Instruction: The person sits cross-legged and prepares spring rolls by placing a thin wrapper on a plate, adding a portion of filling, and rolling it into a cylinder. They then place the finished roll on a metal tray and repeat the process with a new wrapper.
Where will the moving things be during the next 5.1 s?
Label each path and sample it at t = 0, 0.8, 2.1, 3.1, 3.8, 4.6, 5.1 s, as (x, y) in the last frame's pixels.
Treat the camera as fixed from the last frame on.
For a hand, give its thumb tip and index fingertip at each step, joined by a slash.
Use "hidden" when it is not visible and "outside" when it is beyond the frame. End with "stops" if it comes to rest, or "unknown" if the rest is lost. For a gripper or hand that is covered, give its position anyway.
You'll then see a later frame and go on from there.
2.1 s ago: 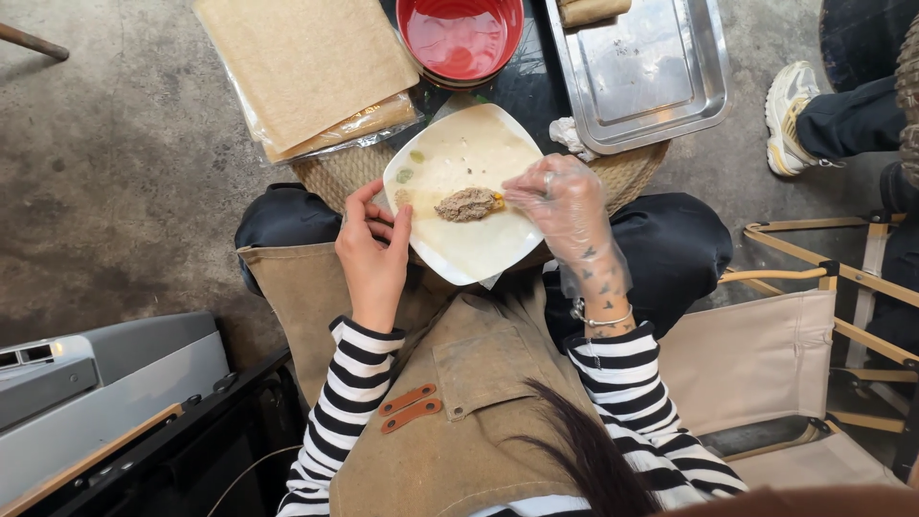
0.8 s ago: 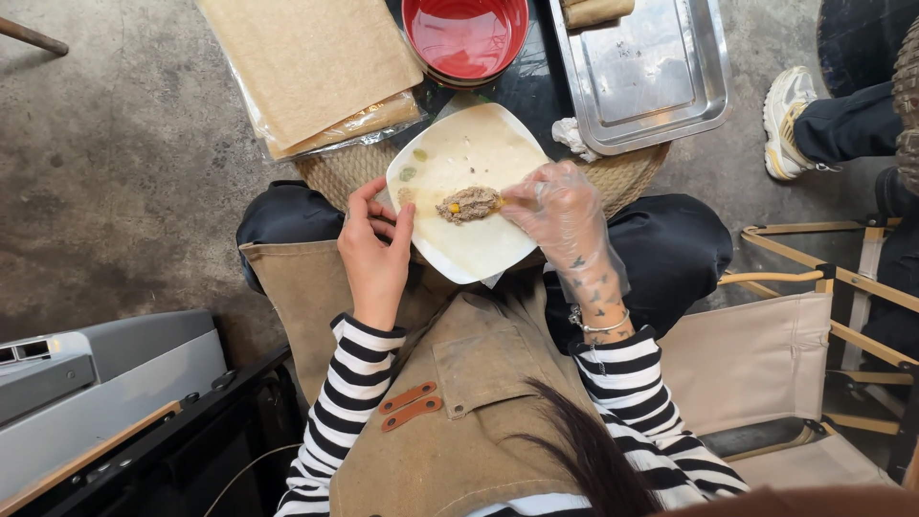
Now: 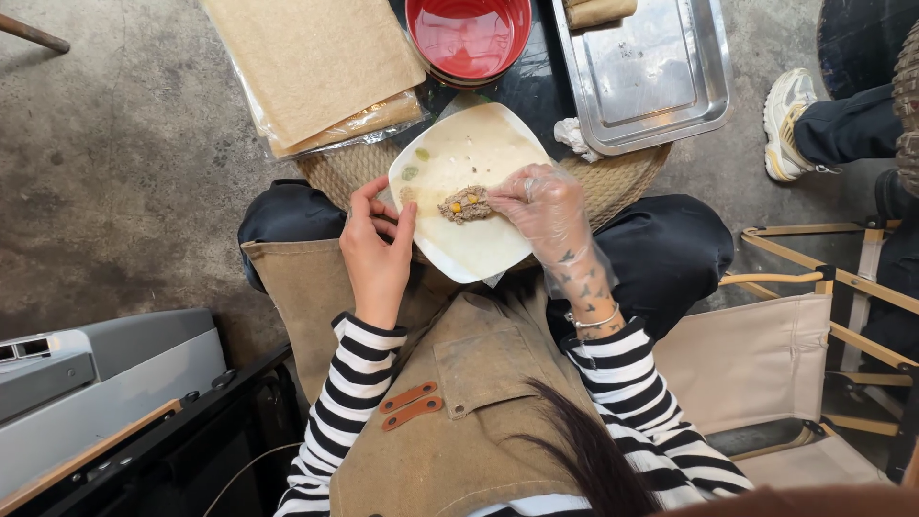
minced meat and corn filling: (468, 205) (465, 206) (472, 202) (478, 204) (475, 204) (487, 210) (487, 210)
left hand: (408, 207)/(384, 183) (410, 205)/(385, 183) (411, 207)/(385, 182) (413, 207)/(388, 182) (412, 206)/(387, 182) (449, 201)/(441, 206) (462, 211)/(477, 203)
right hand: (485, 198)/(492, 194) (437, 223)/(436, 193) (441, 210)/(456, 192) (523, 206)/(526, 178) (489, 192)/(498, 167) (494, 187)/(499, 178) (479, 192)/(486, 192)

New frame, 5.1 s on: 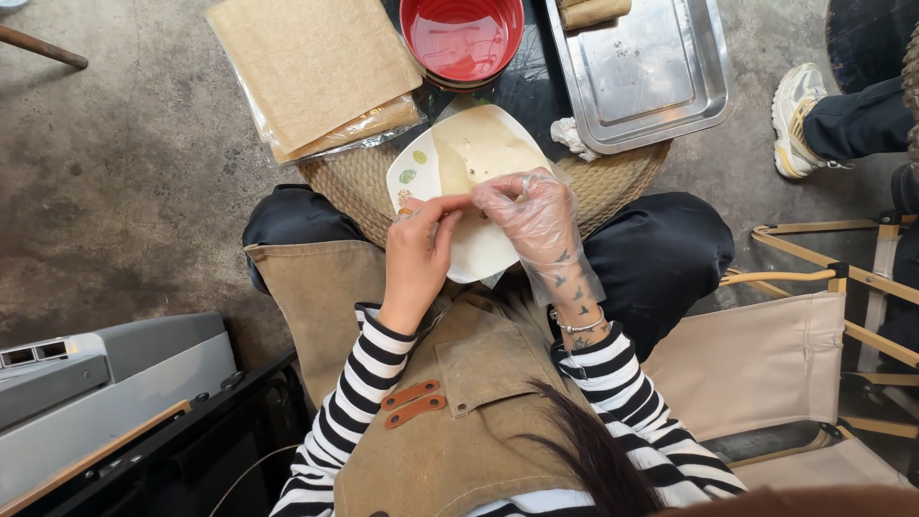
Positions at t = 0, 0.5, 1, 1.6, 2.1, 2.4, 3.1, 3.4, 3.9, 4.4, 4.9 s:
left hand: (457, 211)/(471, 203) (443, 208)/(446, 198) (456, 210)/(454, 190) (467, 213)/(464, 181) (467, 214)/(466, 183) (466, 214)/(462, 185) (460, 213)/(461, 197) (462, 218)/(471, 200) (460, 216)/(469, 204) (460, 214)/(470, 201) (462, 215)/(477, 198)
right hand: (474, 192)/(481, 192) (491, 182)/(497, 185) (485, 180)/(498, 184) (472, 157)/(484, 153) (438, 140)/(437, 140) (505, 146)/(503, 118) (486, 163)/(496, 176) (479, 177)/(498, 182) (443, 168)/(458, 161) (445, 138)/(458, 136) (546, 175)/(557, 178)

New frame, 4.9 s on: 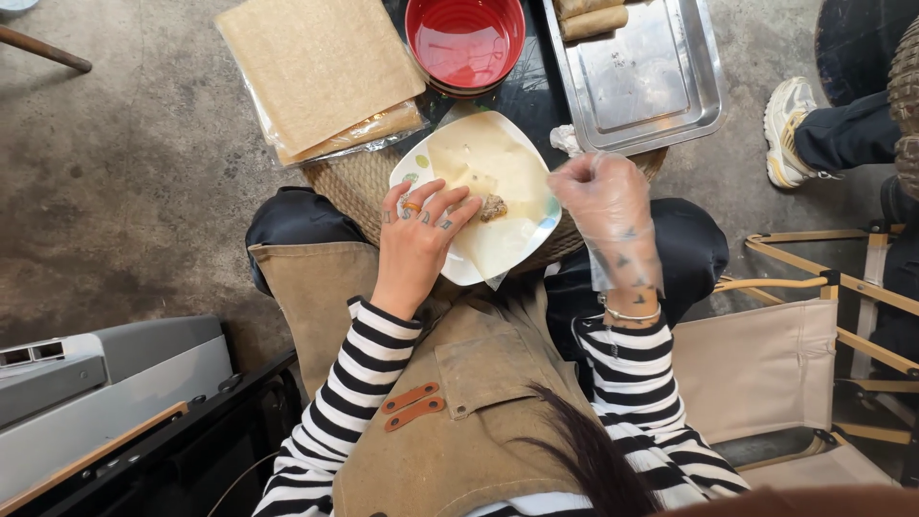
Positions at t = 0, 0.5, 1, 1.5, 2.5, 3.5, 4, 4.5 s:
left hand: (463, 218)/(478, 201) (465, 211)/(470, 207) (464, 220)/(465, 211) (466, 223)/(457, 203) (463, 227)/(460, 226) (466, 206)/(452, 197) (454, 208)/(453, 199) (455, 216)/(460, 227)
right hand: (545, 180)/(555, 183) (462, 191)/(467, 185) (482, 195)/(487, 193) (482, 198)/(485, 195) (511, 190)/(520, 191) (486, 210)/(476, 197) (488, 213)/(492, 191) (509, 225)/(499, 226)

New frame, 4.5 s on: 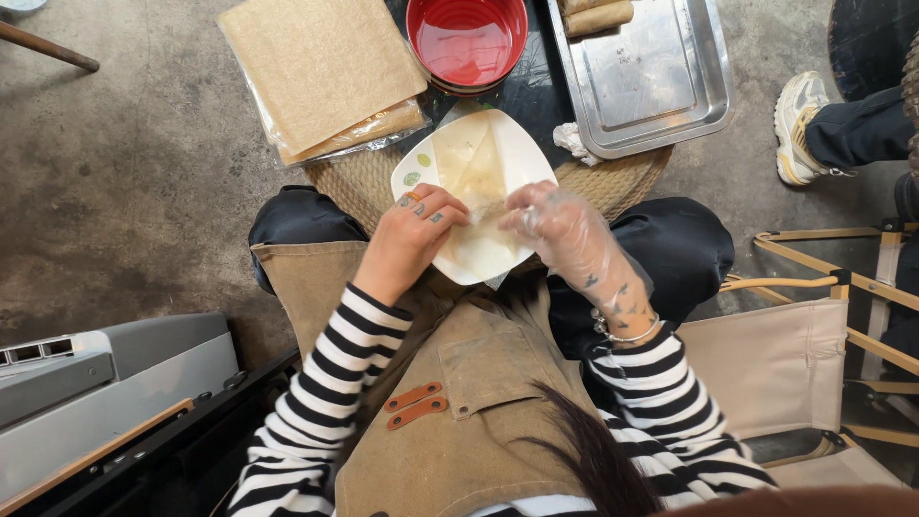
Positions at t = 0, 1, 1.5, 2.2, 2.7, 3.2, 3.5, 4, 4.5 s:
left hand: (456, 215)/(461, 227) (467, 233)/(458, 232) (477, 218)/(473, 203) (471, 192)/(464, 203) (467, 193)/(457, 195) (458, 192)/(445, 185) (493, 219)/(488, 190) (462, 230)/(456, 168) (468, 234)/(459, 178)
right hand: (511, 225)/(501, 226) (493, 255)/(502, 202) (488, 213)/(489, 201) (488, 196)/(493, 195) (489, 196)/(497, 192) (491, 197)/(502, 190) (489, 193)/(510, 184) (468, 222)/(480, 189) (469, 223)/(470, 204)

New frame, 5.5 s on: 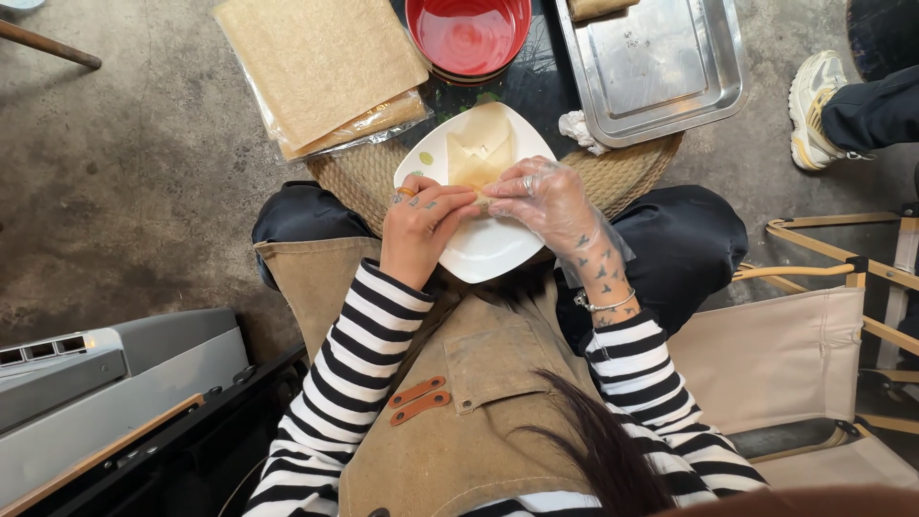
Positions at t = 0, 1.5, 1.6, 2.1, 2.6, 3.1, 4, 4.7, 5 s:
left hand: (474, 205)/(478, 196) (483, 202)/(485, 186) (484, 199)/(485, 183) (471, 166)/(479, 156) (488, 189)/(480, 164) (480, 195)/(478, 178) (484, 193)/(481, 186) stops
right hand: (486, 203)/(491, 191) (488, 166)/(483, 155) (497, 163)/(488, 145) (481, 204)/(485, 178) (479, 192)/(478, 173) (521, 158)/(533, 145) (493, 157)/(501, 152) (477, 167)/(490, 147) (485, 168)/(494, 158)

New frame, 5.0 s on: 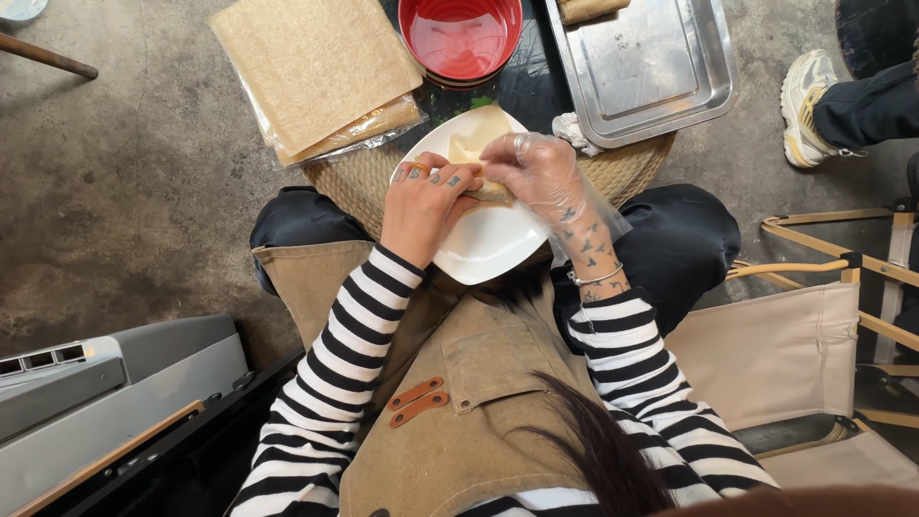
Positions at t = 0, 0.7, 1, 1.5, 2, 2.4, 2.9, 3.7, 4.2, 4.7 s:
left hand: (479, 197)/(471, 190) (479, 199)/(470, 188) (473, 195)/(474, 177) (480, 180)/(471, 167) (473, 201)/(468, 185) (477, 187)/(469, 176) (490, 188)/(493, 178) (500, 182)/(498, 171) (500, 175)/(491, 155) (476, 152)/(476, 129)
right hand: (480, 172)/(488, 162) (480, 206)/(495, 172) (482, 197)/(493, 177) (477, 192)/(485, 169) (476, 200)/(484, 184) (484, 179)/(485, 169) (490, 157)/(489, 153) (494, 151)/(486, 150) (483, 181)/(499, 156) (488, 202)/(491, 180)

